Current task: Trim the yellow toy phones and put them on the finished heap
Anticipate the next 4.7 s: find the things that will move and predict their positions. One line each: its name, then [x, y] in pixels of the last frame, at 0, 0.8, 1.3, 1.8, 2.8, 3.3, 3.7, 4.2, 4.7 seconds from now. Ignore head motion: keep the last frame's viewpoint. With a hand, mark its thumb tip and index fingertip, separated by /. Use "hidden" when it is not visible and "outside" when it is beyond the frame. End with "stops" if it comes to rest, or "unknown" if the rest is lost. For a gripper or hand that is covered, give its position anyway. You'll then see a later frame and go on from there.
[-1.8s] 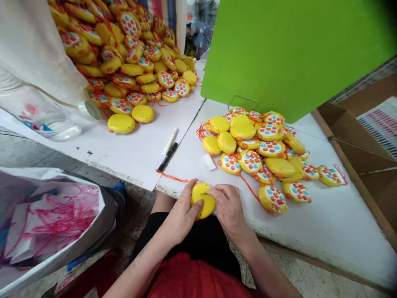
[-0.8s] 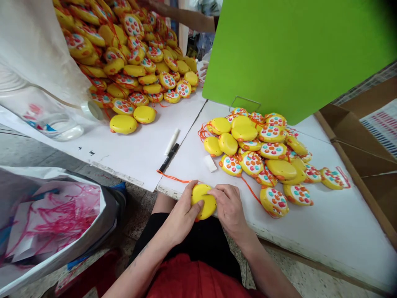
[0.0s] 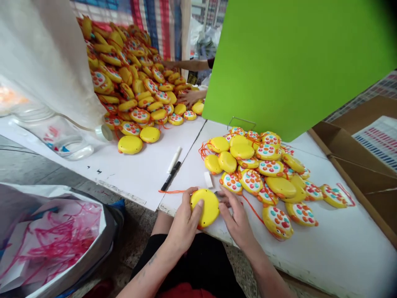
yellow toy phone: [205, 208] [218, 143] [231, 143] [248, 163] [248, 163] [248, 163] hidden hidden hidden
yellow toy phone: [130, 145] [138, 147] [139, 148] [187, 185] [190, 192] [201, 185] [250, 163] stops
yellow toy phone: hidden [171, 132] [171, 132] [171, 132] [171, 132] [171, 132] [173, 131] [184, 135] [195, 187]
left hand: [203, 202]/[199, 191] [147, 151]/[139, 141] [144, 152]/[139, 142] [177, 179]/[184, 176] [188, 189]/[186, 178] [195, 199]/[187, 173] [177, 143]/[173, 127] [190, 146]/[179, 127] [204, 190]/[188, 178]
right hand: [222, 202]/[221, 186] [218, 152]/[219, 142] [219, 154]/[222, 148] [195, 194]/[192, 182] [200, 193]/[194, 178] [215, 179]/[209, 173] [206, 187]/[197, 178] [202, 190]/[199, 170] [192, 207]/[191, 179]

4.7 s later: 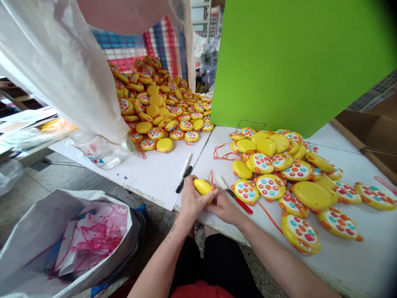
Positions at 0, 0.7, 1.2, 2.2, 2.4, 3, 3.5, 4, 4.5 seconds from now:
yellow toy phone: [203, 187] [199, 195] [204, 208] [201, 210] stops
red-handled trimming knife: [239, 202] [239, 202] [233, 194] [233, 210] [232, 211] [216, 206] [215, 204] [214, 203] [217, 197]
left hand: [214, 191]/[198, 180] [194, 190]/[193, 182] [198, 195]/[201, 189] [196, 196]/[201, 192] stops
right hand: [203, 206]/[201, 181] [203, 205]/[198, 188] [241, 208]/[231, 198] [234, 213]/[233, 208] [234, 212]/[232, 211] [217, 207]/[212, 206] [216, 204]/[215, 206] [217, 204]/[216, 207] [221, 198]/[217, 197]

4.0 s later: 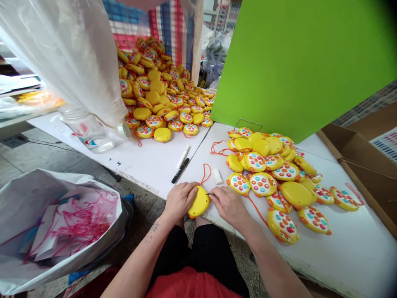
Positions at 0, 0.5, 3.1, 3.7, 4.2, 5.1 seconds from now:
yellow toy phone: [198, 201] [198, 201] [202, 206] [201, 192] [201, 192] [194, 186]
red-handled trimming knife: [210, 195] [213, 190] [229, 198] stops
left hand: [195, 188]/[199, 185] [195, 188]/[198, 185] [210, 240]/[197, 181] [210, 217]/[194, 173] [209, 218]/[193, 170] [194, 189]/[198, 174]
right hand: [212, 195]/[211, 199] [216, 191]/[212, 189] [216, 194]/[205, 182] [210, 189]/[204, 176] [205, 186]/[202, 174] [195, 199]/[190, 182]

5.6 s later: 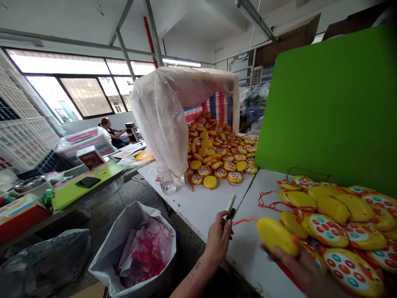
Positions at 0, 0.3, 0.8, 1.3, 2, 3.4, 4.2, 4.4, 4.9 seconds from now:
yellow toy phone: [277, 237] [301, 234] [345, 228] hidden hidden hidden hidden hidden hidden
yellow toy phone: [210, 181] [210, 181] [210, 181] [212, 180] [224, 203] [237, 227] stops
left hand: [230, 220]/[232, 215] [229, 227]/[232, 224] [216, 213]/[220, 208] [217, 187]/[213, 177] [222, 203]/[220, 197] [232, 220]/[232, 217] [231, 220]/[231, 213] [246, 239]/[230, 210] [235, 224]/[229, 212]

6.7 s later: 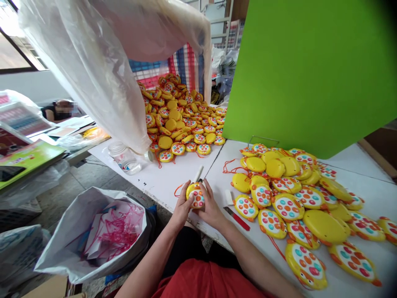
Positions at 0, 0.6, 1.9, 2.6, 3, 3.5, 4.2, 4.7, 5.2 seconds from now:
yellow toy phone: [203, 150] [203, 150] [207, 152] [205, 191] [203, 191] [201, 195] [206, 213] stops
small white eraser block: [229, 197] [229, 197] [229, 197] [229, 197] [229, 197] [229, 197] [216, 203] [207, 207] [205, 201]
left hand: [192, 193]/[190, 181] [191, 187]/[194, 194] [199, 154]/[198, 160] [195, 182]/[198, 177] [206, 198]/[196, 176] [199, 191]/[197, 178] [212, 216]/[203, 200] stops
right hand: [194, 209]/[200, 182] [206, 193]/[193, 204] [221, 180]/[213, 174] [212, 188]/[209, 176] [214, 187]/[207, 178] [207, 193]/[204, 180] [225, 194]/[227, 192] [207, 203]/[200, 204] [208, 200]/[203, 199]

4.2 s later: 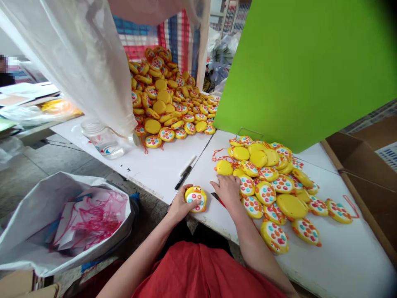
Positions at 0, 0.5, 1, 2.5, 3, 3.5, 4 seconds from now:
yellow toy phone: [195, 199] [194, 199] [195, 200] [191, 196] [197, 189] hidden hidden
small white eraser block: [206, 189] [197, 193] [196, 187] hidden [208, 169] stops
left hand: [201, 201]/[192, 187] [200, 201]/[192, 189] [201, 202]/[193, 190] [194, 197]/[188, 185] [186, 186]/[190, 176] [162, 150]/[157, 140] [157, 152]/[154, 154]
right hand: [213, 181]/[215, 179] [196, 190]/[190, 191] [198, 186]/[193, 186] [203, 183]/[202, 174] [197, 199]/[198, 180] [263, 166]/[250, 162] [209, 182]/[202, 180]

